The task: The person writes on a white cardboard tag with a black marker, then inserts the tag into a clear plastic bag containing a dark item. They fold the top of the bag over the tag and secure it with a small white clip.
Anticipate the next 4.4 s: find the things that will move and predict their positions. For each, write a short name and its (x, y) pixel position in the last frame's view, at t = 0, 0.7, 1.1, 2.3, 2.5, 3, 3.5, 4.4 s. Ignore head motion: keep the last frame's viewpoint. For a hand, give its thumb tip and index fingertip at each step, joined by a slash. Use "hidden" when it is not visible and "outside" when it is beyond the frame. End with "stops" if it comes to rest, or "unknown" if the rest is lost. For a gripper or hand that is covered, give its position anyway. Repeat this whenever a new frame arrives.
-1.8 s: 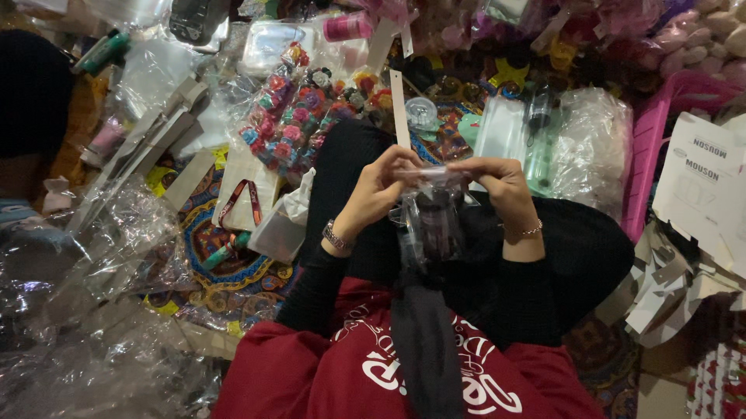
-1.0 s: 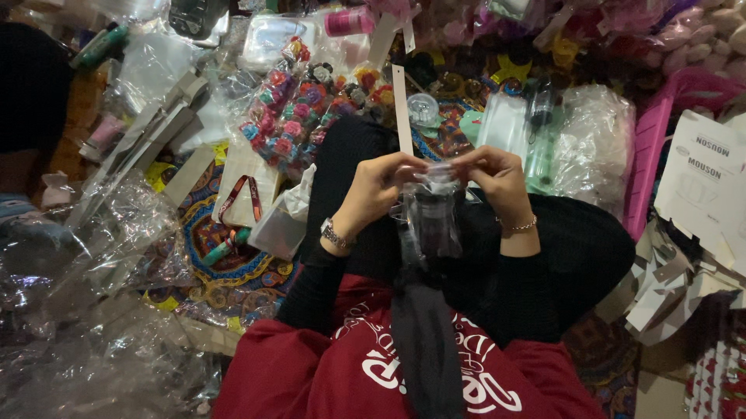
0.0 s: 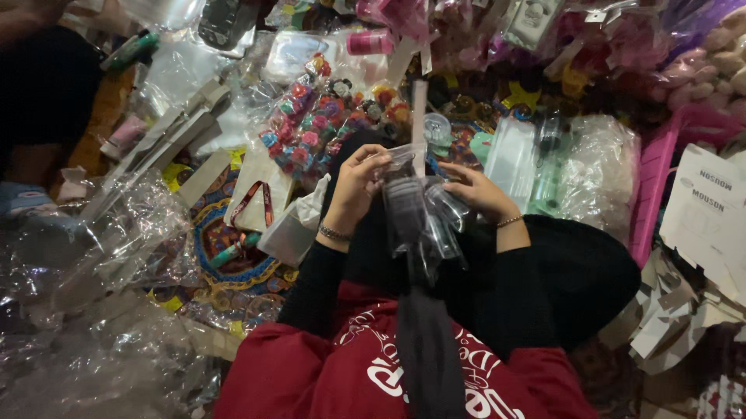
white cardboard strip with attached bags: (420, 157) (417, 163) (417, 163) (421, 172) (427, 174) (436, 170) (436, 172) (497, 126)
dark bottle in clear plastic bag: (403, 204) (418, 214) (423, 219) (432, 236) (435, 239) (437, 245) (433, 245) (475, 187)
mint green stapler: hidden hidden (468, 203) (470, 153) (490, 147) (453, 168) (452, 170) hidden
left hand: (390, 156)/(388, 151) (412, 172)/(407, 163) (416, 174)/(408, 162) (415, 190)/(412, 174) (421, 192)/(418, 176) (427, 192)/(426, 177) (435, 195)/(427, 185) (474, 164)/(492, 153)
right hand: (443, 190)/(438, 165) (441, 197)/(436, 184) (468, 205)/(482, 191) (455, 164)/(476, 141) (472, 161)/(516, 113) (440, 189)/(447, 169) (433, 188)/(449, 174) (518, 187)/(531, 169)

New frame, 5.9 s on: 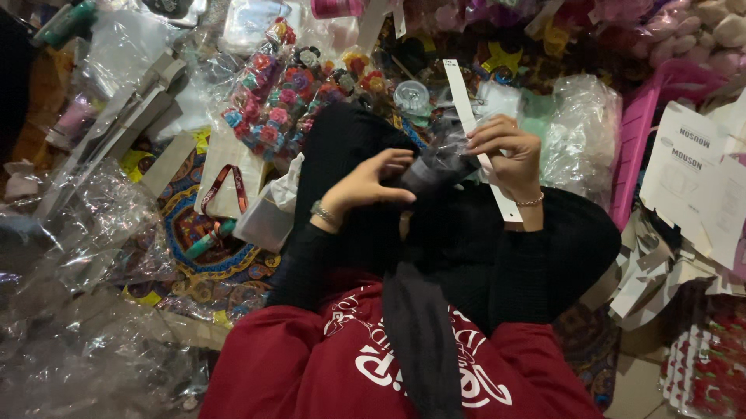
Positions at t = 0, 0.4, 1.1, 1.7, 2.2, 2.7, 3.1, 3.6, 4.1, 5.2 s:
dark bottle in clear plastic bag: (431, 171) (434, 168) (437, 166) (445, 169) (439, 172) (448, 168) (443, 166) (428, 170) (423, 169) (422, 172)
left hand: (414, 201)/(415, 151) (423, 192)/(428, 157) (437, 149)/(432, 121) (449, 134)/(440, 118) (432, 122)/(438, 119) (452, 139)/(453, 130) (439, 131)/(438, 119) (424, 131)/(430, 122) (415, 126)/(416, 118) (392, 139)/(417, 133)
right hand: (472, 139)/(469, 156) (468, 155)/(496, 90) (434, 154)/(438, 141) (449, 142)/(451, 137) (454, 133)/(452, 128) (444, 151)/(456, 139) (453, 139)/(451, 121) (458, 131)/(443, 125) (456, 134)/(454, 122) (469, 149)/(448, 141)

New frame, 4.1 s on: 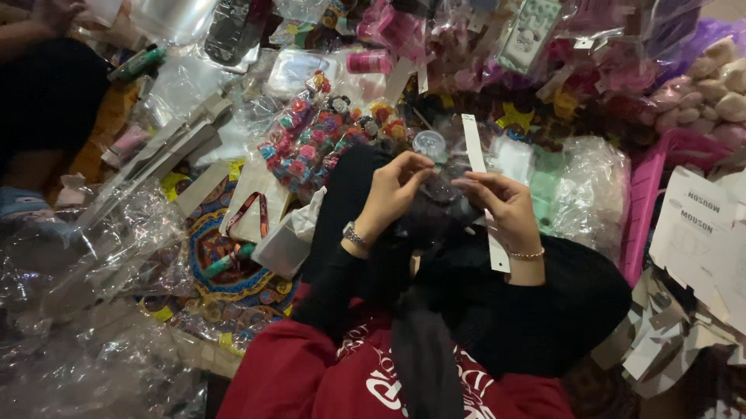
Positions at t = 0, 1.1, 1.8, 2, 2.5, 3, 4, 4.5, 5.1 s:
white cardboard strip with attached bags: (483, 189) (483, 189) (483, 189) (483, 189) (483, 189) (483, 189) (483, 189) (489, 189) (488, 170)
dark bottle in clear plastic bag: (437, 209) (436, 212) (436, 216) (432, 225) (439, 211) (442, 215) (442, 217) (430, 218) (466, 230)
left hand: (432, 170)/(434, 164) (410, 180)/(433, 176) (427, 186)/(431, 169) (420, 191)/(439, 182) (431, 190)/(442, 173) (426, 190)/(437, 177) (426, 192)/(442, 184) (424, 191)/(427, 182) (492, 182)/(487, 167)
right hand: (469, 180)/(467, 170) (481, 194)/(462, 186) (458, 193)/(461, 177) (462, 192)/(459, 185) (457, 201)/(454, 179) (470, 195)/(457, 174) (471, 193)/(458, 187) (503, 233)/(491, 194) (486, 194)/(487, 185)

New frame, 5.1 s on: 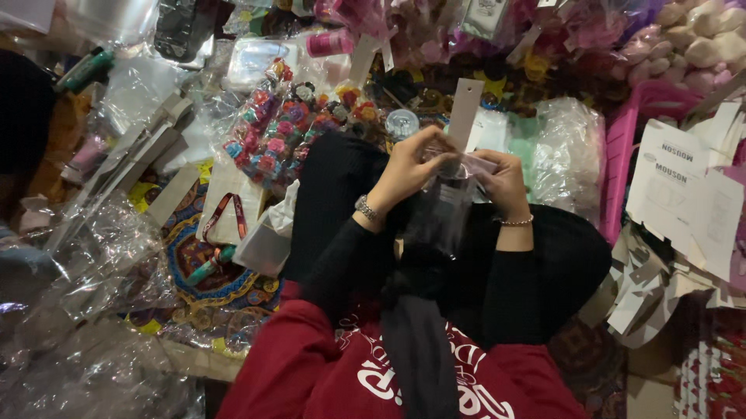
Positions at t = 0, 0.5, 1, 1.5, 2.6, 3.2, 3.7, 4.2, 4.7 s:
white cardboard strip with attached bags: (457, 145) (462, 142) (468, 144) (480, 162) (460, 169) (400, 126) (443, 147) stops
dark bottle in clear plastic bag: (443, 209) (449, 190) (451, 198) (454, 216) (451, 222) hidden hidden hidden hidden
mint green stapler: hidden hidden (536, 151) (533, 158) (561, 169) (488, 173) hidden hidden hidden
left hand: (463, 157)/(457, 143) (456, 137)/(460, 119) (457, 150)/(468, 130) (469, 166)/(479, 157) (462, 180)/(468, 165) (415, 150)/(416, 149) (441, 176)/(454, 179) (447, 179)/(461, 172) (434, 175)/(435, 171)
right hand: (460, 170)/(461, 161) (482, 189)/(482, 181) (512, 157)/(529, 145) (522, 160)/(538, 137) (556, 163)/(566, 158) (481, 179)/(493, 164) (499, 170)/(510, 155) (472, 188)/(470, 177) (461, 191)/(471, 178)

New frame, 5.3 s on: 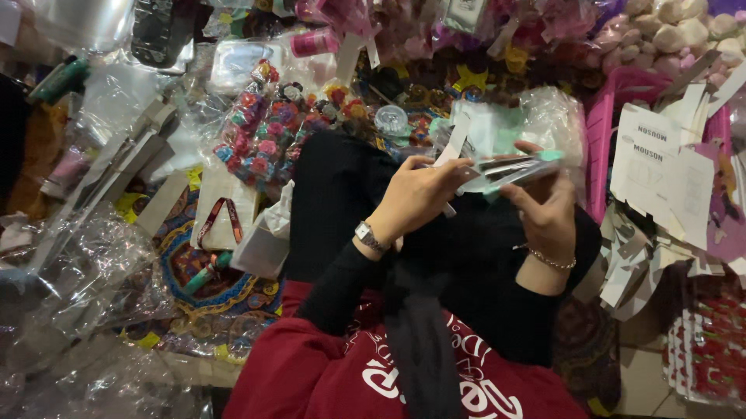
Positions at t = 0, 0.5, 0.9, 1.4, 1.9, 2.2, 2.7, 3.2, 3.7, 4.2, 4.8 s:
white cardboard strip with attached bags: (452, 149) (455, 157) (470, 169) (457, 146) (432, 131) (448, 148) (561, 161) hidden hidden hidden hidden
mint green stapler: (519, 171) (512, 173) (508, 185) (518, 140) (489, 153) (475, 163) (453, 179) (453, 179) (453, 179) (449, 182) hidden
left hand: (456, 184)/(467, 167) (467, 191)/(475, 172) (475, 209)/(478, 191) (455, 174)/(461, 165) (430, 151)/(427, 144) (464, 184)/(466, 182) (406, 179)/(394, 157) (420, 176)/(403, 165) (415, 179)/(403, 163) (416, 181)/(405, 169) (403, 173)/(398, 158)
right hand: (493, 188)/(518, 142) (487, 188)/(506, 156) (483, 194)/(505, 178) (500, 147)/(513, 134) (480, 162)/(490, 147) (473, 208)/(480, 180) (591, 170)/(587, 174) unknown

